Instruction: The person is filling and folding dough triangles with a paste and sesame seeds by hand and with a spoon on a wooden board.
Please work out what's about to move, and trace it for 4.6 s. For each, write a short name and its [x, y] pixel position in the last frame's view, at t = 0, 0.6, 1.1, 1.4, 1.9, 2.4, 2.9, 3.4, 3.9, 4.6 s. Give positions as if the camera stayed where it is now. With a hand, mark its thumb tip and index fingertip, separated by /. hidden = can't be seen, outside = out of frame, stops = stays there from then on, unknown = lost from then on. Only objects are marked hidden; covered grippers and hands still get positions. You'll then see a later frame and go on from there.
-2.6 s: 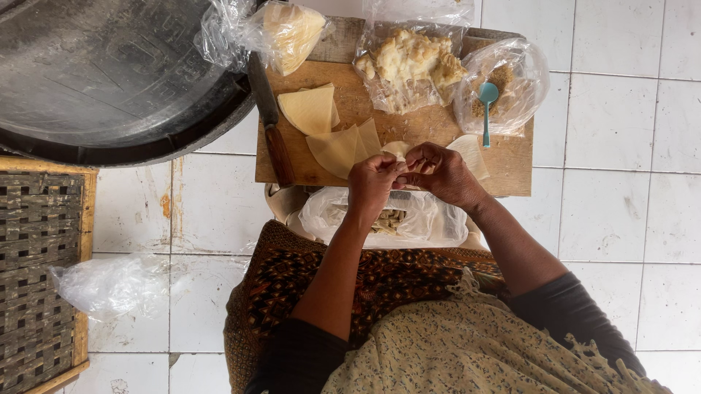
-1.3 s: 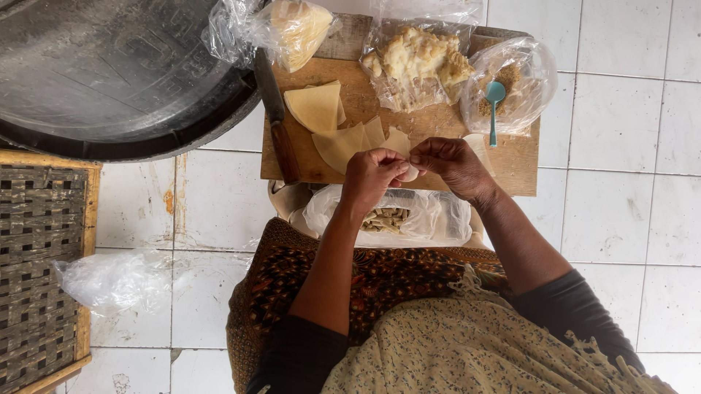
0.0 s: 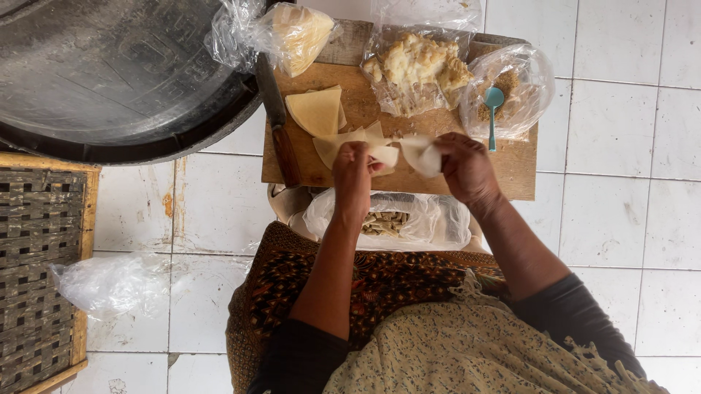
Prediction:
teal plastic spoon: [492, 116] [492, 116] [492, 116] [492, 116] [492, 116] [492, 116] [492, 116] [492, 116] [493, 114] [508, 150]
thin dough triangle: [422, 155] [411, 160] [414, 167] stops
thin dough triangle: [382, 155] [347, 132] stops
left hand: [365, 144]/[369, 148] [338, 131]/[331, 130] [368, 153]/[348, 132] [394, 167]/[387, 159] [388, 166]/[383, 163] [391, 168]/[384, 162] [394, 176]/[394, 161] [392, 171]/[392, 164] stops
right hand: [438, 146]/[435, 150] [436, 177]/[416, 166] [433, 128]/[404, 96] [422, 113]/[395, 97] [448, 126]/[427, 118] [440, 168]/[423, 137] [448, 158]/[428, 134] [477, 153]/[485, 143] [499, 142]/[498, 143] [525, 180]/[522, 177]

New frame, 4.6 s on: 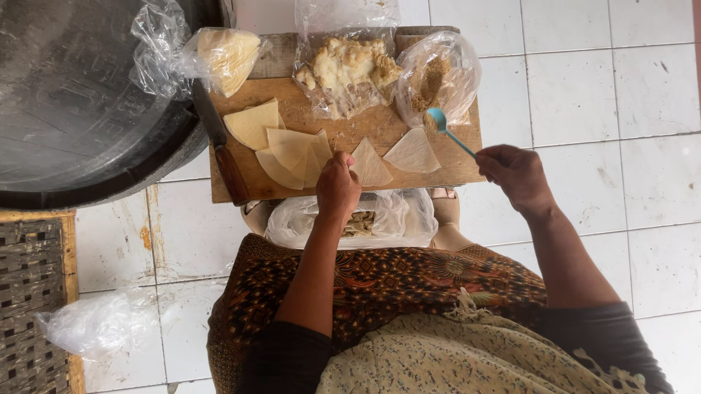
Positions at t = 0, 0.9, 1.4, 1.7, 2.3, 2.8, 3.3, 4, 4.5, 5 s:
teal plastic spoon: [452, 135] [442, 107] [447, 110] [407, 155] [413, 129] [465, 88] stops
left hand: [351, 172]/[347, 162] [349, 165]/[347, 157] [349, 163]/[349, 158] [343, 161]/[343, 159] [342, 160]/[344, 158] [351, 167]/[349, 156] [361, 171]/[357, 156] [362, 179]/[361, 173] [361, 170]/[358, 168] [356, 170]/[359, 162]
right hand: [480, 160]/[478, 158] [468, 126]/[463, 136] [470, 134]/[469, 132] [443, 174]/[441, 167] [458, 158]/[453, 156] [389, 181]/[400, 177] [382, 177]/[376, 169] [381, 171]/[383, 170] [378, 182]/[376, 169] [375, 168]/[380, 165]

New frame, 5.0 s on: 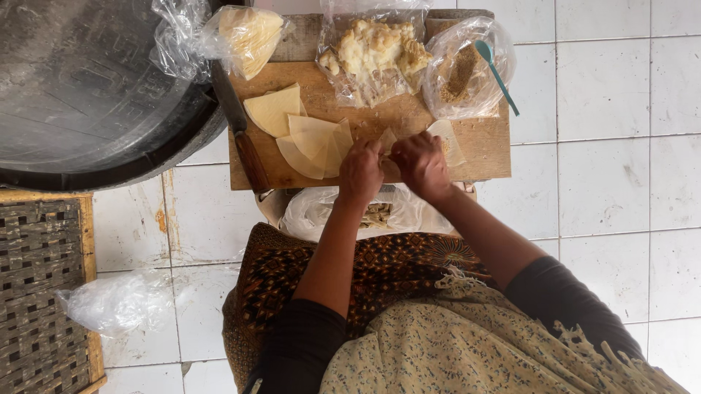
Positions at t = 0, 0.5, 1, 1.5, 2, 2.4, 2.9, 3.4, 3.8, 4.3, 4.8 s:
thin dough triangle: [387, 148] [388, 148] [383, 146] [381, 130] [382, 213] hidden hidden hidden hidden hidden hidden
thin dough triangle: [446, 142] [446, 142] [446, 142] [446, 142] [446, 142] [439, 149] [404, 158] [398, 158] stops
left hand: [373, 161]/[376, 152] [376, 156]/[378, 151] [376, 160]/[380, 135] [368, 158]/[372, 126] [370, 143]/[373, 136] [410, 150]/[399, 147] [380, 166]/[368, 163] [381, 167]/[373, 161] stops
right hand: [392, 158]/[397, 156] [394, 164]/[391, 153] [388, 173]/[390, 141] [384, 155]/[390, 126] [378, 223]/[383, 213] [451, 159]/[463, 157] [428, 135]/[425, 125] [398, 112]/[370, 98] [391, 104]/[375, 111] [422, 149]/[401, 124] [410, 100]/[384, 77]

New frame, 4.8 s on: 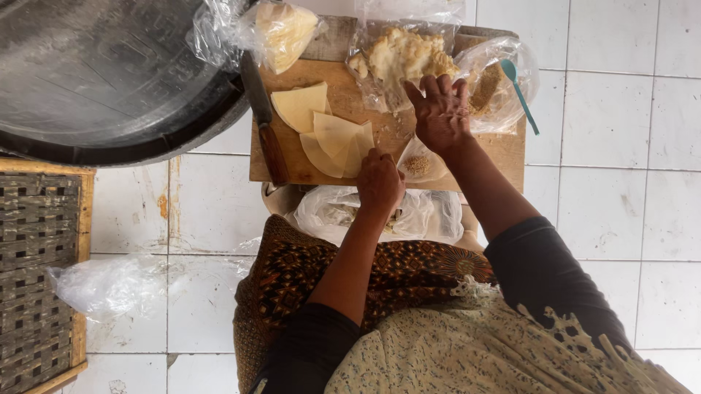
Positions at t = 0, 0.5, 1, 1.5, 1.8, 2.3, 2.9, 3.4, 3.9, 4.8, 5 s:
left hand: [399, 171]/[388, 165] [399, 169]/[388, 162] [399, 172]/[385, 164] [399, 172]/[385, 164] [398, 172]/[386, 165] [401, 169]/[393, 166] [411, 167]/[405, 158] [405, 166]/[403, 155] [410, 170]/[413, 168] [405, 165]/[406, 161] [405, 169]/[405, 162]
right hand: [431, 109]/[408, 85] [434, 117]/[411, 115] [442, 156]/[417, 128] [448, 160]/[420, 138] [447, 159]/[426, 143] [435, 171]/[442, 168] [435, 171]/[434, 164] [420, 190]/[419, 179] [425, 190]/[422, 177] [429, 177]/[424, 161] [423, 174]/[425, 159]

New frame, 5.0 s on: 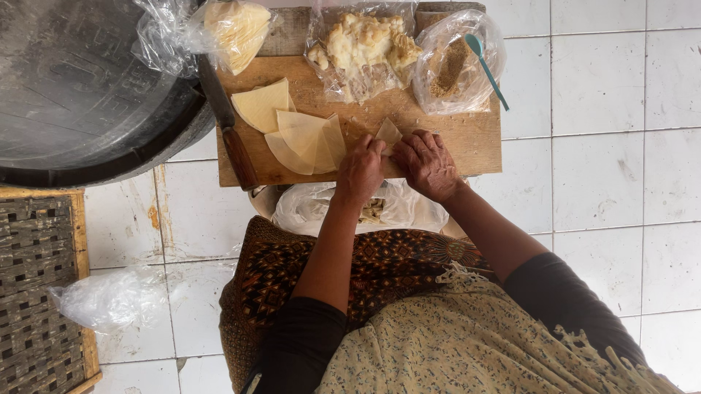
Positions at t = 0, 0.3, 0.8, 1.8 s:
left hand: [382, 155]/[381, 148] [381, 159]/[381, 160] [382, 165]/[379, 162] [373, 154]/[372, 130]
right hand: [399, 159]/[399, 144] [396, 162]/[403, 159] [398, 165]/[394, 161] [388, 159]/[388, 130]

